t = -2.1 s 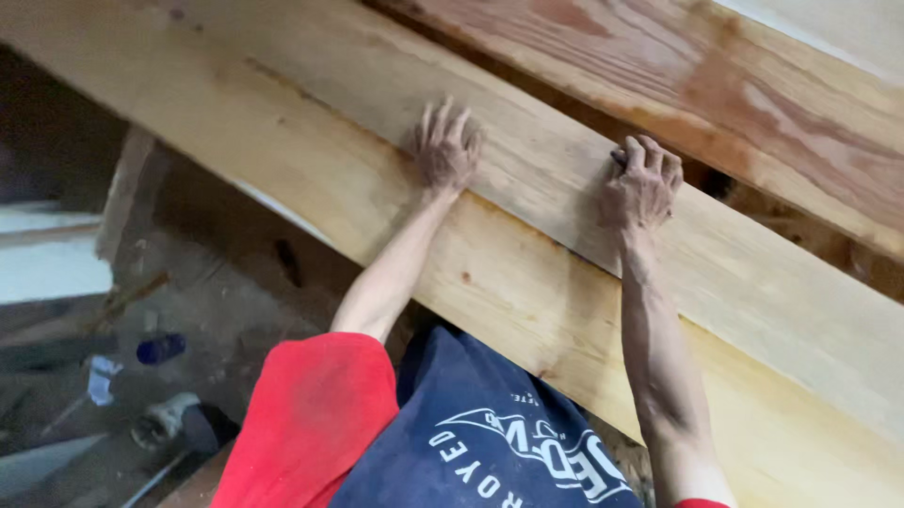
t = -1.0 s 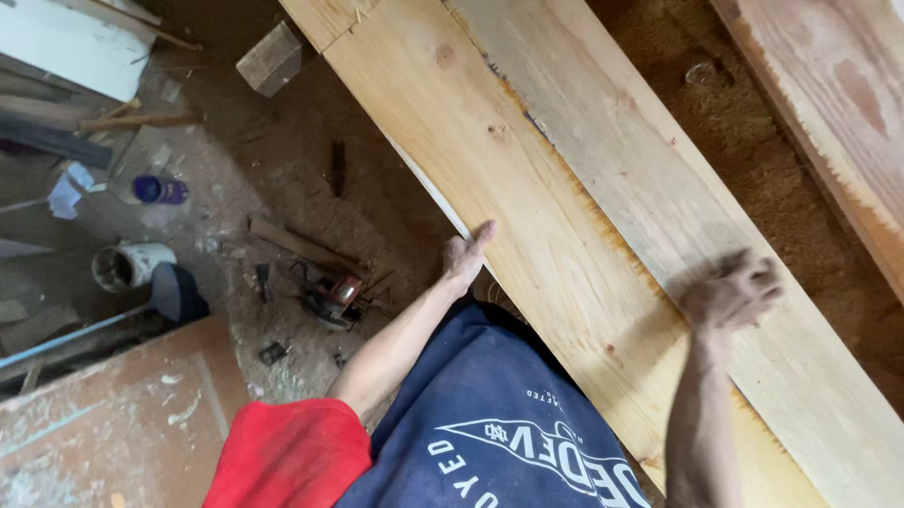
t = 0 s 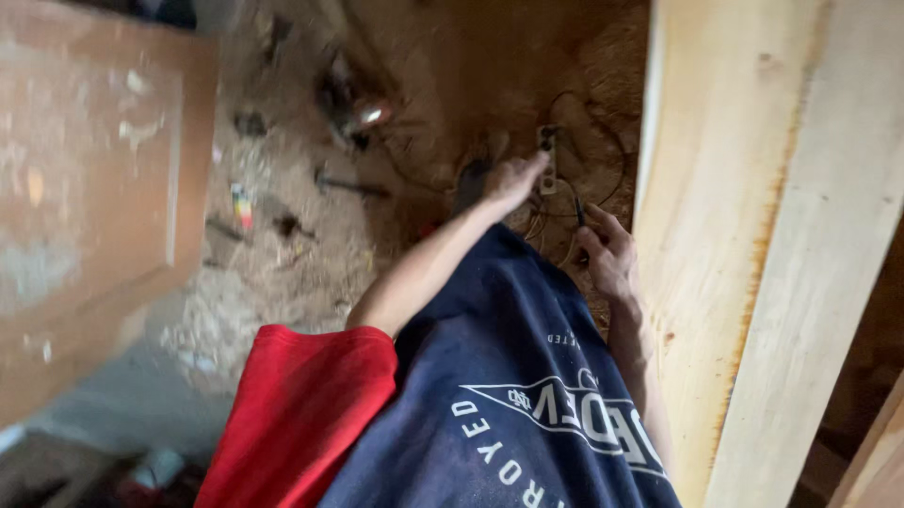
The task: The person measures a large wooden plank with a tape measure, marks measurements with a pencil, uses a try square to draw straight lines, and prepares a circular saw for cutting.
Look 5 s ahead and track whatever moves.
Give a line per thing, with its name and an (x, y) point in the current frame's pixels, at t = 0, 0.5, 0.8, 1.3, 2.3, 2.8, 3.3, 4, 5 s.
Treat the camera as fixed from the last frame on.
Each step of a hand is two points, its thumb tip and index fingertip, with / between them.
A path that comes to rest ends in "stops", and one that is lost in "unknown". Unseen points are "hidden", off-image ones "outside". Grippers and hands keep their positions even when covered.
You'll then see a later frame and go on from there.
black pencil: (581, 214) (481, 123) (427, 62) (396, 72) (312, 68) (291, 194) (404, 222) (430, 256) (351, 180)
short brown wood batten: (360, 42) (360, 42) (360, 42) (360, 42) (334, 122) (344, 335) (651, 305) (663, 322) (663, 322)
left hand: (545, 155)/(528, 180) (387, 151)/(414, 159) (360, 136)/(378, 140) (377, 121)/(390, 122) (299, 91)/(328, 130) (338, 307)/(354, 354) (604, 276)/(655, 314) (444, 247)/(440, 262) (496, 245)/(504, 262)
right hand: (585, 234)/(592, 208) (480, 140)/(484, 127) (430, 77)/(433, 72) (389, 82)/(408, 74) (316, 90)/(313, 81) (310, 202)/(312, 193) (414, 216)/(411, 211) (436, 249)/(435, 243) (364, 168)/(368, 167)

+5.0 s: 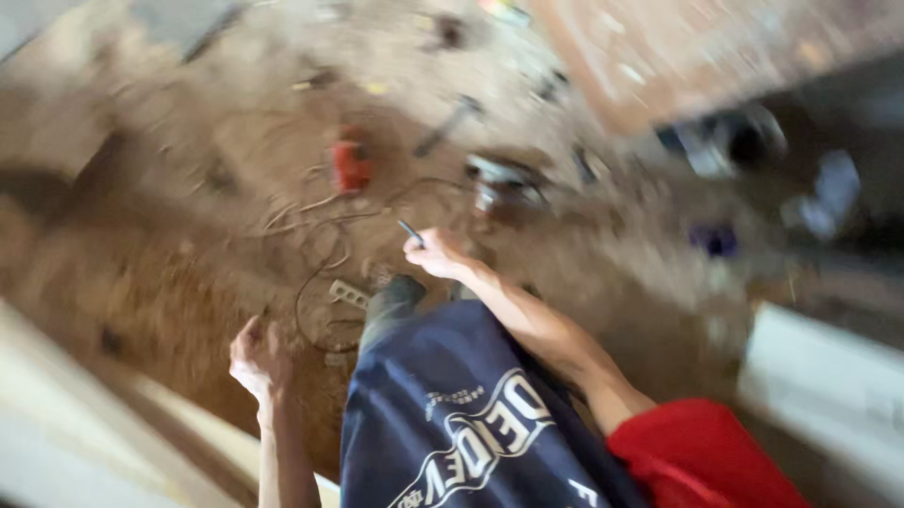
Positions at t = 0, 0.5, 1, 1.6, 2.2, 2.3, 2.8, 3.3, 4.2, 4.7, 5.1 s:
black pencil: (411, 233) (339, 243) (236, 263) (269, 150) (295, 111) (299, 119) (264, 139) outside outside outside outside
short brown wood batten: (120, 416) (161, 400) (153, 373) (161, 393) (167, 411) stops
left hand: (274, 325)/(255, 321) (203, 420)/(160, 464) (179, 429)/(155, 442) (354, 359)/(353, 365) (420, 270)/(421, 273) (409, 282)/(415, 280) (274, 345)/(309, 354) (164, 37)/(199, 69) outside outside outside
right hand: (411, 254)/(411, 254) (338, 261)/(344, 261) (242, 279)/(248, 278) (295, 164)/(295, 163) (316, 132)/(319, 119) (315, 138)/(318, 120) (269, 154)/(278, 155) outside outside outside outside

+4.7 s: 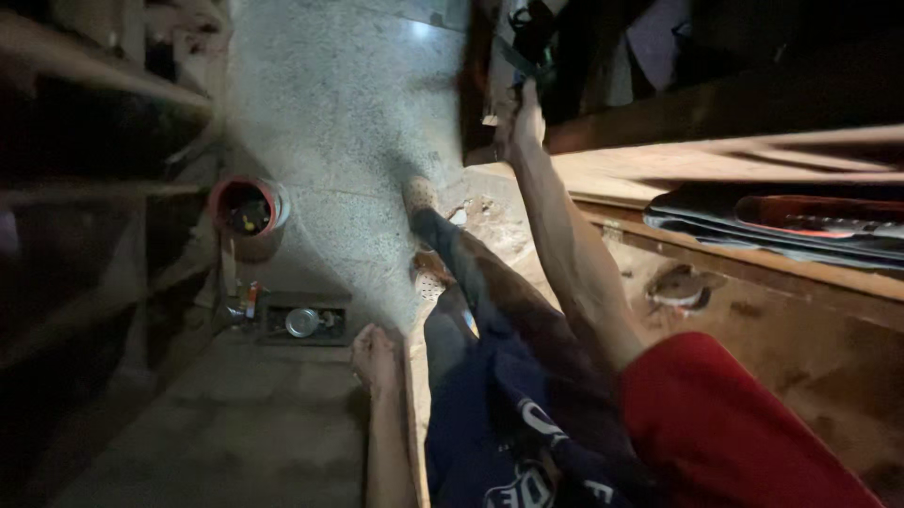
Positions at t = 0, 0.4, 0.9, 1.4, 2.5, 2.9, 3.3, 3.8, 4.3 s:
black pencil: (478, 262) (481, 254) (487, 239) (656, 446) (684, 497) outside outside outside outside
try square with red handle: hidden (526, 62) (453, 179) (589, 363) (723, 488) outside outside outside outside
left hand: (374, 332)/(373, 329) (339, 245)/(337, 243) (375, 168)/(366, 142) (548, 313)/(541, 310) (694, 484)/(709, 489) outside outside outside outside
right hand: (527, 88)/(499, 105) (520, 65)/(516, 67) (458, 253)/(460, 264) (644, 451)/(621, 441) (693, 483)/(686, 476) outside/(732, 506) outside outside outside

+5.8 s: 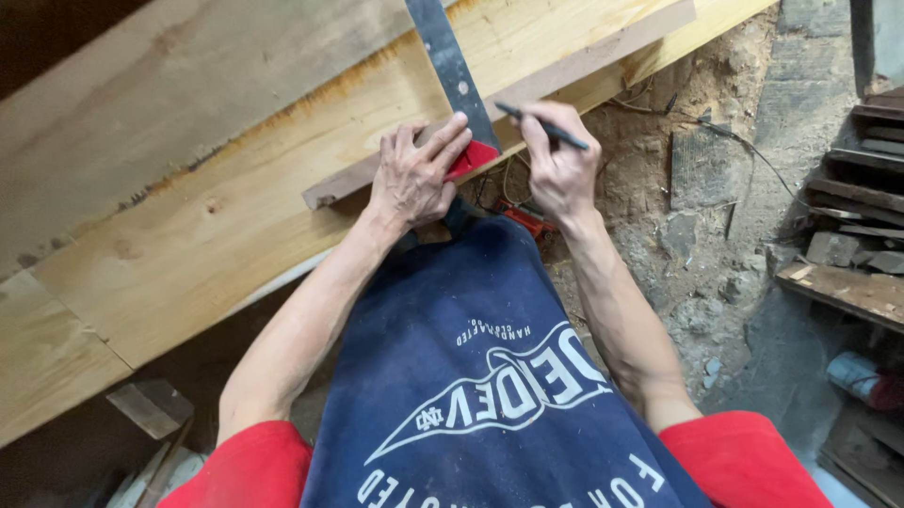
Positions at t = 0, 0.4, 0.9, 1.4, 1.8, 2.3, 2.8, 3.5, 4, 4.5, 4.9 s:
black pencil: (542, 126) (566, 109) (534, 126) (522, 142) (475, 223) (526, 218) (496, 193) (475, 193) (474, 188) (480, 193) (558, 184)
try square with red handle: (459, 85) (460, 77) (458, 82) (459, 88) (401, 142) (387, 222) (356, 170) (435, 173) (448, 167) (424, 173) (437, 229)
left hand: (446, 183)/(466, 131) (447, 181)/(465, 129) (444, 184)/(465, 132) (451, 188)/(458, 137) (414, 135)/(421, 132) (420, 233)/(422, 200) (427, 190)/(425, 167) (496, 198)/(489, 170) (497, 190)/(492, 170) (474, 190)/(470, 175) (456, 218)/(440, 208)
right hand: (524, 118)/(521, 109) (551, 105)/(543, 99) (529, 121)/(521, 120) (472, 163)/(507, 175) (429, 242)/(469, 249) (494, 215)/(499, 213) (467, 191)/(468, 182) (460, 183)/(463, 168) (462, 179)/(461, 165) (466, 187)/(465, 175) (520, 185)/(520, 178)

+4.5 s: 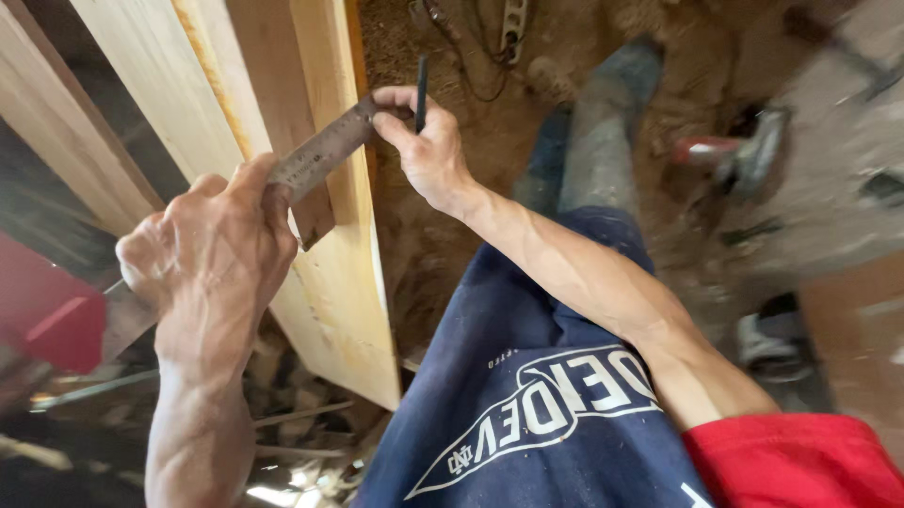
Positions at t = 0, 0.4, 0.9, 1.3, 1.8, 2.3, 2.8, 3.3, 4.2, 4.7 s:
black pencil: (421, 95) outside outside outside outside outside outside outside outside (211, 5)
try square with red handle: (212, 233) (360, 214) (326, 201) (301, 204) (311, 199) (306, 203) (305, 203) (266, 161) (207, 35) (195, 27)
left hand: (278, 189)/(267, 173) (356, 193)/(350, 187) (294, 180)/(300, 184) (290, 174)/(299, 180) (298, 164)/(300, 177) (294, 167)/(298, 177) (291, 167)/(298, 179) (209, 134)/(259, 148) (334, 129)/(267, 62) (342, 129)/(274, 63)
right hand: (381, 118)/(378, 99) (402, 60)/(402, 45) (303, 13)/outside outside (225, 21)/outside (230, 11)/outside (227, 1)/outside (207, 40)/(268, 79) (290, 64)/(321, 49) (193, 35)/(189, 19)

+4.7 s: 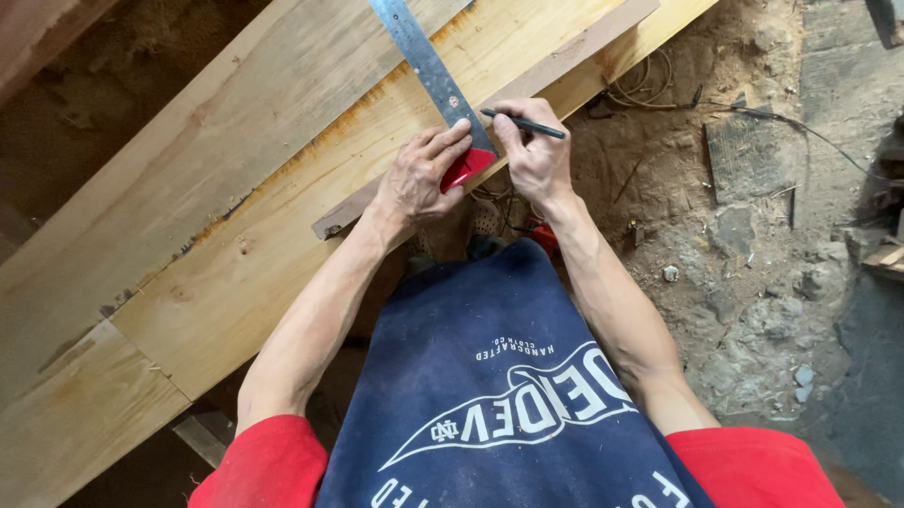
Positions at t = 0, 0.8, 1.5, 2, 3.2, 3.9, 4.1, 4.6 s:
black pencil: (525, 123) (522, 115) hidden hidden hidden hidden hidden (661, 24)
short brown wood batten: (492, 113) (492, 113) (487, 117) (464, 131) hidden hidden (476, 154) (476, 154)
red and grey circular saw: hidden hidden hidden hidden (509, 366) (508, 360) (532, 367) (585, 394)
left hand: (456, 189)/(467, 138) (464, 188)/(456, 133) (439, 176)/(432, 139) (446, 178)/(445, 146) (521, 373)/(527, 366) (461, 318)/(463, 310) (466, 320)/(467, 311) (447, 247)/(439, 223)
right hand: (499, 117)/(499, 110) (496, 144)/(519, 149) outside unknown

